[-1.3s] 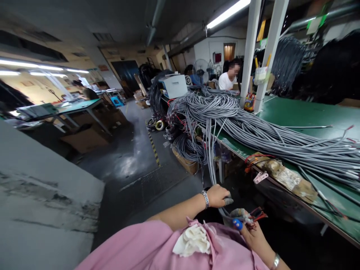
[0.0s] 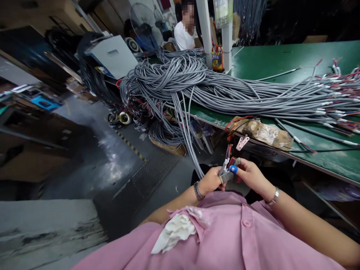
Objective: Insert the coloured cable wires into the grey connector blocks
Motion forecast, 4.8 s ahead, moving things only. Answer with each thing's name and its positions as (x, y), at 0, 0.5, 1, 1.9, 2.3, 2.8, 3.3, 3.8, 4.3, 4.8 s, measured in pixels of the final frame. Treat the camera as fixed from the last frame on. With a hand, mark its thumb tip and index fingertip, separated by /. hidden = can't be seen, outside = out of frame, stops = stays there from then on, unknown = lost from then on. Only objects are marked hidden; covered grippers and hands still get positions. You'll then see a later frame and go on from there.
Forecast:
bunch of grey cables with coloured wire ends: (224, 170) (221, 161) (221, 160) (220, 161) (222, 163) (219, 161) (220, 162) (217, 158) (221, 147) (226, 148)
left hand: (234, 176)/(229, 180) (230, 161)/(232, 171) (233, 162)/(231, 166) (233, 162)/(230, 167) (234, 167)/(230, 172) (231, 163)/(230, 169) (233, 163)/(231, 170) (230, 160)/(228, 166) (234, 154)/(230, 158) (237, 157)/(233, 160)
right hand: (230, 168)/(231, 168) (232, 165)/(233, 165) (236, 161)/(238, 164) (235, 159)/(235, 163) (232, 162)/(233, 164) (236, 162)/(235, 163) (235, 162)/(236, 164) (241, 158)/(239, 161) (250, 136)/(239, 145) (248, 135)/(241, 144)

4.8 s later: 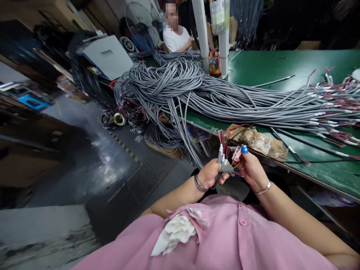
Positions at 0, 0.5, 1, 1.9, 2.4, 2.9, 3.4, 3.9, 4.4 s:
bunch of grey cables with coloured wire ends: (222, 159) (217, 164) (215, 160) stops
left hand: (233, 169)/(229, 171) (231, 174)/(228, 179) (229, 166)/(226, 170) (229, 169)/(227, 173) (229, 167)/(228, 173) (229, 166)/(228, 171) (229, 167)/(228, 172) (228, 167)/(228, 171) (228, 163)/(227, 168)

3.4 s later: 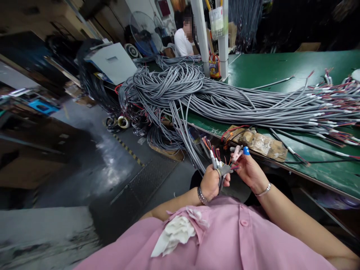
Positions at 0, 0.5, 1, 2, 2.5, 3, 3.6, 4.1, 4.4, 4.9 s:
bunch of grey cables with coloured wire ends: (215, 163) (214, 164) (214, 162) (217, 162) (215, 164) (218, 171) (219, 170) (213, 169) (210, 167) (209, 165)
left hand: (228, 167)/(228, 172) (228, 167)/(227, 171) (228, 164)/(226, 168) (230, 166)/(228, 169) (228, 168)/(227, 172) (231, 176)/(228, 181) (231, 173)/(232, 180) (228, 173)/(230, 180) (226, 169)/(227, 175) (222, 165)/(224, 171)
right hand: (246, 148)/(237, 151) (242, 151)/(236, 154) (241, 150)/(236, 156) (242, 150)/(237, 154) (247, 149)/(239, 154) (232, 171)/(233, 173) (236, 174)/(235, 174) (230, 169)/(233, 173) (229, 168)/(233, 172) (229, 173)/(233, 177)

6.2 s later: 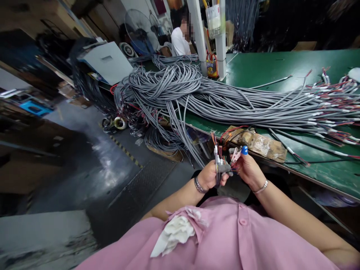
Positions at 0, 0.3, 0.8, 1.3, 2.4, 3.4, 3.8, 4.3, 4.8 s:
bunch of grey cables with coloured wire ends: (218, 160) (219, 161) (215, 166) (219, 163) (217, 163) (214, 163) (215, 164) (218, 175) (228, 181)
left hand: (229, 166)/(229, 172) (231, 168)/(230, 174) (229, 170)/(228, 177) (233, 167)/(231, 175) (232, 165)/(231, 173) (228, 165)/(229, 172) (229, 165)/(230, 173) (231, 180)/(230, 190) (242, 191)/(236, 200)
right hand: (244, 148)/(233, 153) (245, 147)/(235, 154) (243, 152)/(235, 156) (242, 150)/(235, 154) (244, 149)/(234, 154) (243, 151)/(236, 155) (243, 151)/(235, 154) (234, 171)/(239, 177) (232, 171)/(233, 175)

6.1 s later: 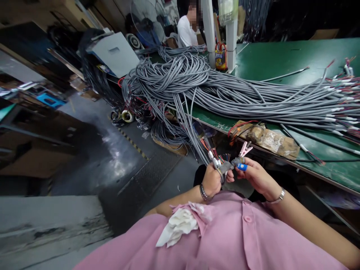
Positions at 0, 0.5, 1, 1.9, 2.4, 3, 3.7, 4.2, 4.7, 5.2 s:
bunch of grey cables with coloured wire ends: (215, 161) (225, 156) (227, 156) (224, 159) (225, 157) (223, 159) (226, 156) (226, 157) (225, 157) (224, 165)
left hand: (230, 164)/(230, 169) (240, 164)/(240, 169) (241, 164)/(240, 168) (241, 164)/(240, 169) (239, 161)/(238, 168) (237, 166)/(238, 171) (241, 161)/(241, 165) (241, 160)/(240, 168) (241, 163)/(241, 168) (239, 171)/(238, 180)
right hand: (238, 167)/(237, 167) (252, 148)/(244, 155) (254, 143)/(244, 148) (253, 148)/(244, 153) (253, 144)/(244, 148) (253, 147)/(244, 149) (255, 146)/(244, 148) (253, 146)/(244, 147) (256, 146)/(248, 152) (246, 170)/(242, 171)

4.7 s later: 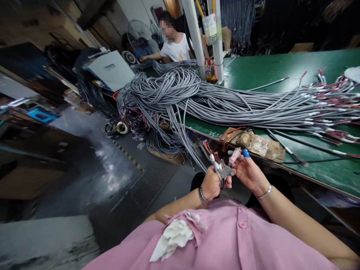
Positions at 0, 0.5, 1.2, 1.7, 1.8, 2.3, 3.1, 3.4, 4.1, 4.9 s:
bunch of grey cables with coloured wire ends: (215, 164) (215, 172) (218, 173) (213, 170) (210, 168) (215, 163) (213, 167) (215, 164) (217, 162) (219, 174)
left hand: (231, 169)/(231, 174) (229, 176)/(229, 185) (232, 180)/(232, 186) (227, 174)/(228, 178) (225, 171)/(226, 174) (229, 164)/(230, 169) (228, 170)/(229, 176) (230, 170)/(230, 176) (230, 168)/(230, 174) (232, 181)/(230, 186)
right hand: (244, 152)/(237, 158) (235, 175)/(233, 176) (237, 168)/(235, 171) (232, 172)/(234, 174) (234, 168)/(235, 172) (242, 150)/(233, 158) (244, 150)/(235, 157) (242, 151)/(234, 156) (244, 149)/(232, 154) (229, 174)/(230, 175)

